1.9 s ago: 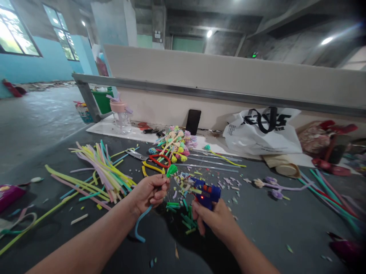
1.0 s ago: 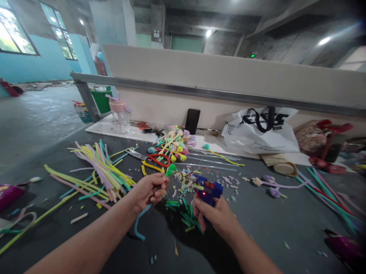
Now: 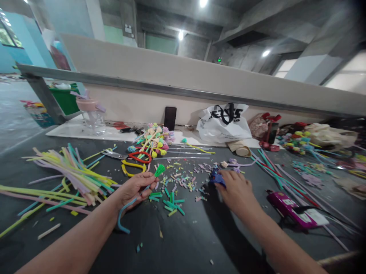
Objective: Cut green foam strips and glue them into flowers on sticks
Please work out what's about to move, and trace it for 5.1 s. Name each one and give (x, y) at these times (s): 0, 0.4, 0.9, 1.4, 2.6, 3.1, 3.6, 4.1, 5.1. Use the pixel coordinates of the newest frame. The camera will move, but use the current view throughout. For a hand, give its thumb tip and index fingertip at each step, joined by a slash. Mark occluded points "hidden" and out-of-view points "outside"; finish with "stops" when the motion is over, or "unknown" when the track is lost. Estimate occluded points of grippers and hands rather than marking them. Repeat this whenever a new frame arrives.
blue hot glue gun: (217, 178) (223, 184) stops
green foam flower on a blue stem: (157, 174) (154, 172) (158, 175) (162, 183) (163, 189) (163, 192) (163, 188) (163, 188) (161, 181)
left hand: (156, 178)/(156, 182) (155, 177)/(154, 180) (158, 178)/(155, 183) (159, 189)/(157, 191) (157, 192)/(161, 197) (157, 194)/(161, 198) (157, 191)/(160, 195) (158, 191)/(160, 195) (162, 185)/(156, 191)
right hand: (217, 183)/(217, 176) (162, 193)/(158, 193) (172, 184)/(168, 186) (176, 179)/(173, 185) (176, 185)/(172, 189) (172, 187)/(167, 188) (172, 187)/(170, 186) (171, 187)/(170, 188) (174, 175)/(172, 175)

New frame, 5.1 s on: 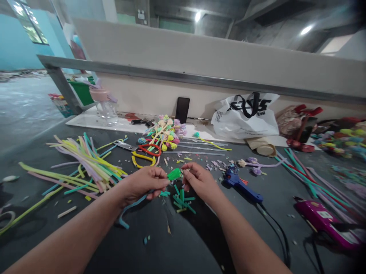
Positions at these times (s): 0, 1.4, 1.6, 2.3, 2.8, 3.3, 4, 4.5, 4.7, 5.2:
green foam flower on a blue stem: (171, 177) (165, 181) stops
left hand: (172, 181)/(166, 186) (163, 186)/(156, 193) (164, 186)/(157, 190) (165, 184)/(163, 184) (166, 187)/(162, 189) (166, 186)/(161, 191) (166, 186)/(162, 192) (165, 185)/(163, 191) (165, 186)/(163, 191) (166, 184)/(163, 186)
right hand: (185, 171)/(183, 170) (188, 196)/(183, 197) (192, 189)/(186, 192) (184, 179)/(182, 183) (179, 182)/(176, 188) (181, 184)/(175, 189) (176, 185)/(176, 183) (173, 185)/(176, 183) (173, 185)/(176, 183) (174, 183)/(175, 178)

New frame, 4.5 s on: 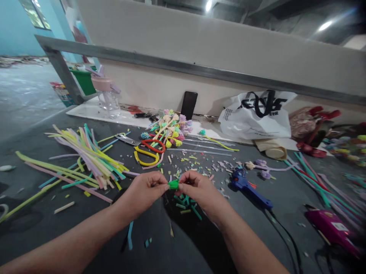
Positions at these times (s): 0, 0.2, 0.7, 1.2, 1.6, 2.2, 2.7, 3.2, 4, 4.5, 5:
green foam flower on a blue stem: (172, 185) (172, 185) (172, 183) (173, 186) (172, 190) (170, 183) (171, 186) (171, 184) (164, 172) (169, 179) (172, 184)
short green foam strip: hidden hidden hidden hidden hidden hidden hidden hidden (192, 181) (185, 182) (178, 185)
left hand: (169, 186)/(167, 191) (170, 186)/(168, 192) (171, 185)/(167, 187) (172, 186)/(165, 190) (172, 190)/(165, 193) (168, 185)/(164, 189) (170, 190)/(162, 194) (169, 190)/(162, 193) (163, 178)/(157, 181) (168, 181)/(161, 184) (171, 186)/(165, 189)
right hand: (179, 186)/(181, 184) (179, 186)/(182, 184) (180, 184)/(181, 178) (177, 183)/(181, 184) (179, 188)/(181, 187) (196, 182)/(192, 181) (185, 202)/(180, 203) (200, 181)/(196, 181) (194, 185)/(193, 184) (193, 183)/(188, 185) (187, 187)/(186, 190)

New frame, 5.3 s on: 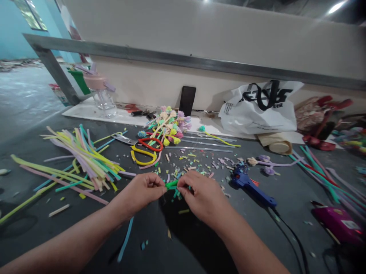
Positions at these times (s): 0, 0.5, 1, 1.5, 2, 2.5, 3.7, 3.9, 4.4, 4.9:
short green foam strip: hidden hidden hidden hidden hidden (194, 201) (176, 184) (176, 185) hidden hidden
right hand: (182, 188)/(180, 191) (179, 189)/(178, 191) (179, 188)/(175, 184) (178, 190)/(176, 187) (192, 179)/(189, 175) (203, 201)/(200, 203) (183, 188)/(183, 190) stops

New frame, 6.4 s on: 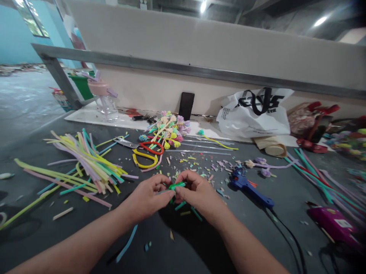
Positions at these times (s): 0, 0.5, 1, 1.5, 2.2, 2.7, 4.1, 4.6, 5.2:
green foam flower on a blue stem: (173, 188) (172, 192) (173, 185) (185, 184) (182, 186) (183, 185) (183, 186) (182, 188) (180, 181)
left hand: (173, 192)/(172, 187) (171, 194)/(167, 203) (172, 190)/(172, 191) (186, 178)/(184, 191) (179, 183)/(183, 200) (182, 184)/(182, 197) (186, 189)/(182, 195) (181, 194)/(176, 201) (179, 184)/(176, 186)
right hand: (176, 190)/(178, 185) (176, 194)/(176, 189) (177, 191)/(178, 181) (189, 188)/(189, 179) (183, 189)/(183, 180) (183, 186)/(185, 182) (187, 184)/(188, 178) (186, 188)/(186, 180) (188, 179)/(185, 173)

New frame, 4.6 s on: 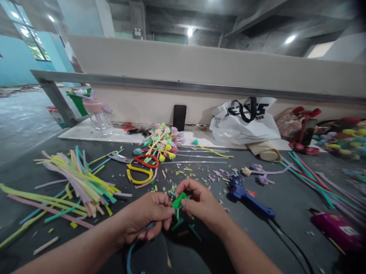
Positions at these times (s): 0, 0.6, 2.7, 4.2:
green foam flower on a blue stem: (176, 204) (174, 196) (164, 209) (166, 199)
left hand: (175, 211)/(170, 219) (173, 199)/(171, 202) unknown
right hand: (180, 204)/(180, 195) (181, 193)/(179, 186) (170, 208)/(170, 201) (175, 194)/(175, 200)

